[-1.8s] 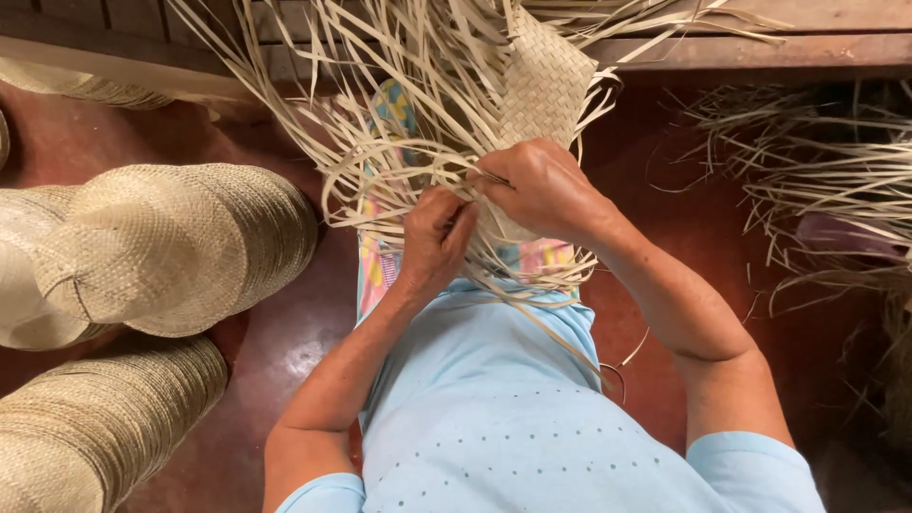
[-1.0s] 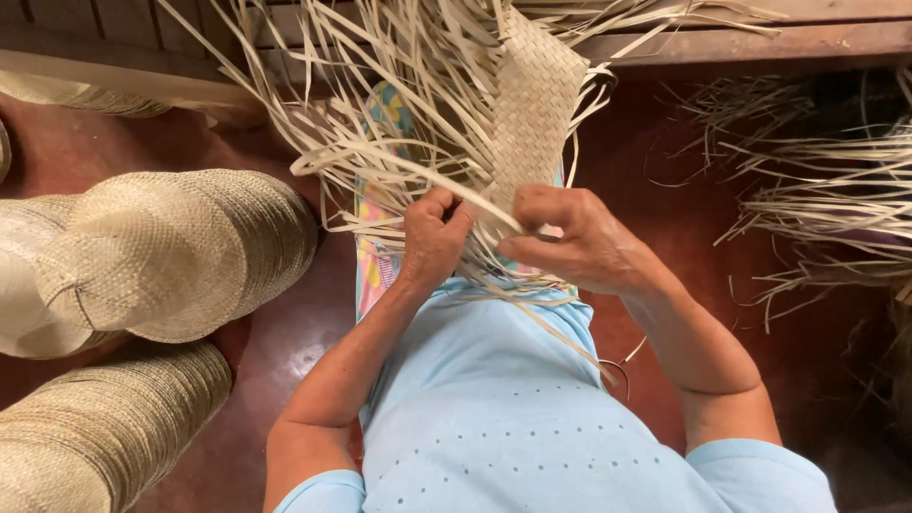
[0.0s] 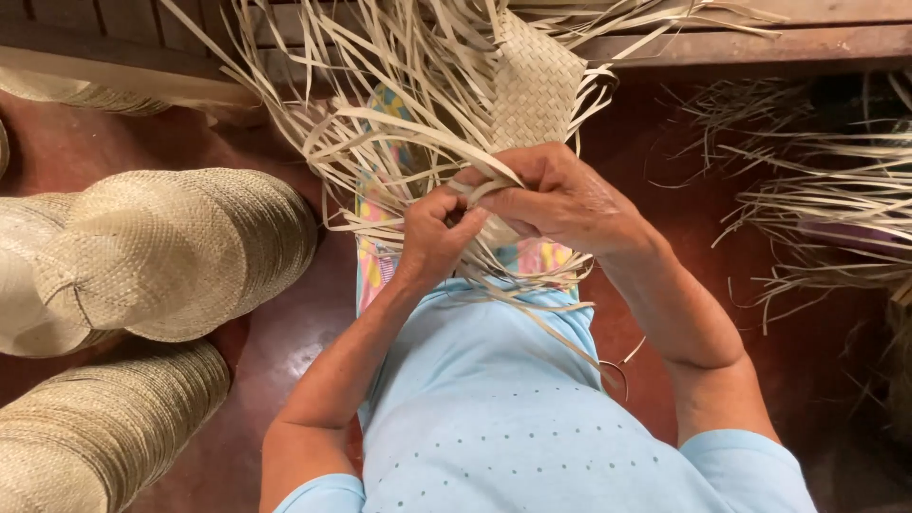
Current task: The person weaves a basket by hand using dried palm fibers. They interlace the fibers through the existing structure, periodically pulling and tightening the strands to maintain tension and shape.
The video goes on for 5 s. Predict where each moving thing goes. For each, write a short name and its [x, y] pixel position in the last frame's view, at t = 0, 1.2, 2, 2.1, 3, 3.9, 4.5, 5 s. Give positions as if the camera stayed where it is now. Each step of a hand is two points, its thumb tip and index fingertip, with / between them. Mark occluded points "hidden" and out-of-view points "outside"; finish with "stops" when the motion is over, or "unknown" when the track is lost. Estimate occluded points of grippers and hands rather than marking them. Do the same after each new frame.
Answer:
left hand: [482, 209]/[469, 220] [487, 189]/[481, 213] [477, 191]/[473, 208] [478, 191]/[479, 203] [495, 184]/[480, 208] [280, 52]/[296, 68] [489, 193]/[462, 209] [490, 192]/[451, 196]
right hand: [476, 200]/[494, 218] [510, 215]/[515, 212] [496, 184]/[510, 181] [493, 185]/[506, 179] [635, 140]/[684, 112] [542, 257]/[549, 263] [531, 260]/[540, 262] [492, 189]/[485, 182]

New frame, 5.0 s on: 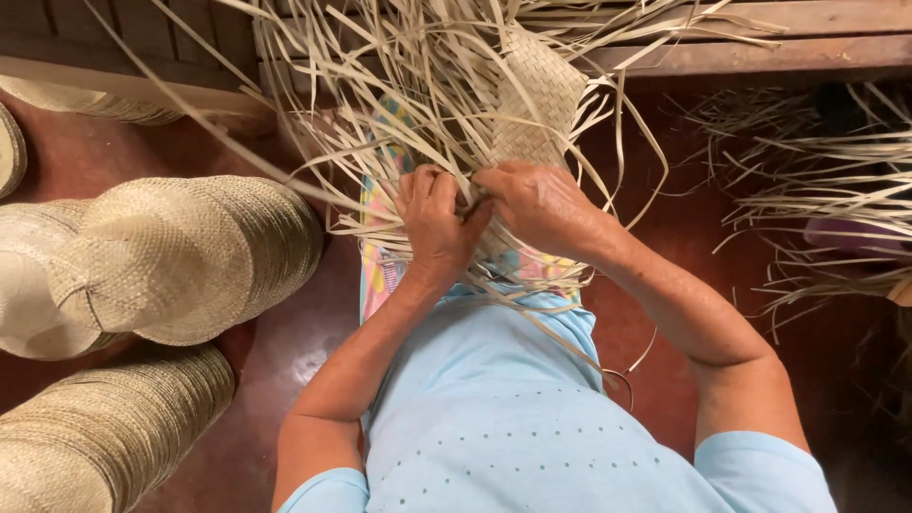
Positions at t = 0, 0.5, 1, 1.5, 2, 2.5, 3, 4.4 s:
left hand: [492, 201]/[454, 205] [460, 181]/[454, 200] [489, 232]/[479, 190] [9, 257]/[13, 285] [473, 205]/[457, 210] [458, 213]/[455, 217] [463, 220]/[463, 215] [483, 209]/[484, 211]
right hand: [494, 197]/[487, 190] [496, 193]/[485, 191] [500, 189]/[488, 184] [501, 193]/[487, 192] [488, 233]/[509, 204] [485, 236]/[491, 209] [462, 202]/[466, 199] [494, 236]/[499, 231]

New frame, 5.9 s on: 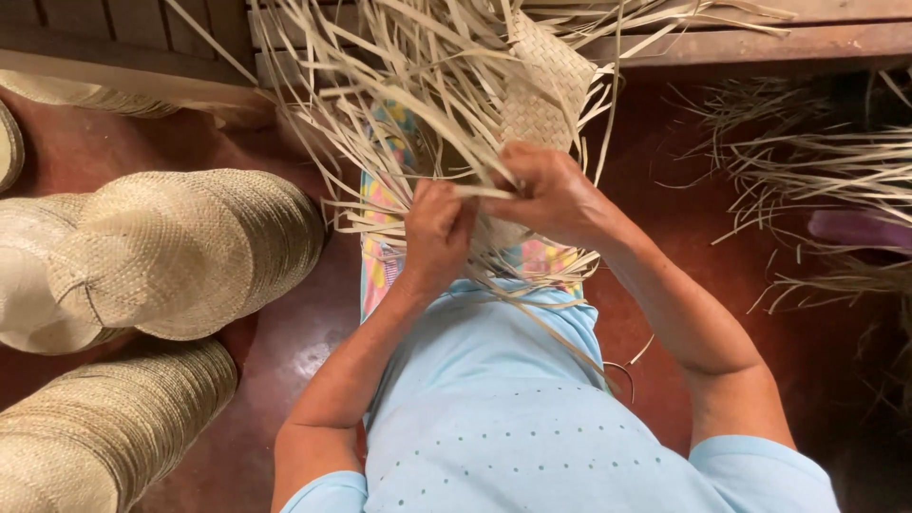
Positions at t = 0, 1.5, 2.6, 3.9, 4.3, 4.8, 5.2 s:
left hand: [472, 198]/[470, 214] [486, 200]/[474, 218] [496, 192]/[495, 194] [490, 187]/[480, 207] [490, 188]/[482, 200] [500, 186]/[483, 175] [353, 89]/[356, 95]
right hand: [480, 212]/[497, 206] [486, 188]/[509, 186] [514, 202]/[521, 213] [484, 176]/[488, 166] [540, 226]/[550, 203] [509, 253]/[523, 209] [550, 266]/[547, 268]

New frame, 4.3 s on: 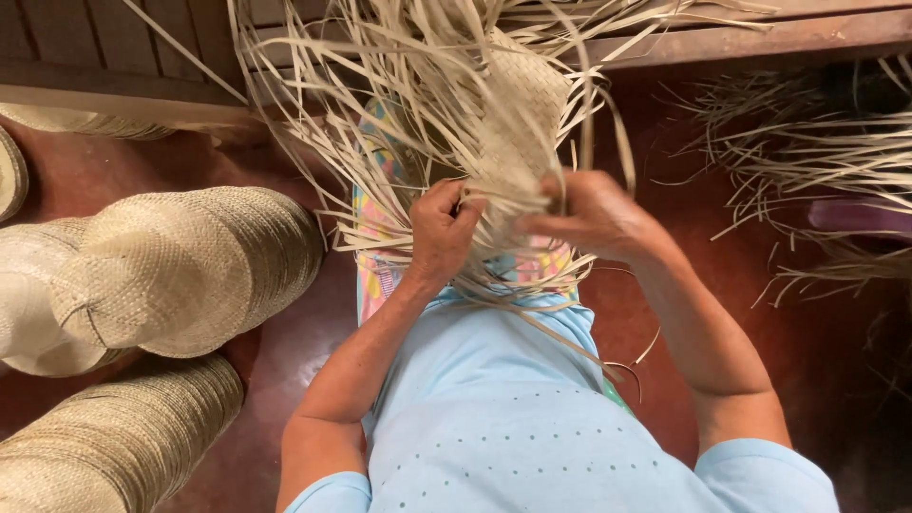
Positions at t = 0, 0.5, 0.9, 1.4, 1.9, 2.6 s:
left hand: [479, 195]/[471, 207] [488, 192]/[471, 182] [339, 103]/[343, 109] [448, 200]/[446, 202] [490, 196]/[449, 189] [451, 173]/[419, 187]
right hand: [527, 231]/[537, 208] [500, 258]/[511, 214] [544, 269]/[541, 271] [535, 269]/[536, 272] [502, 211]/[498, 197] [487, 189]/[497, 187]

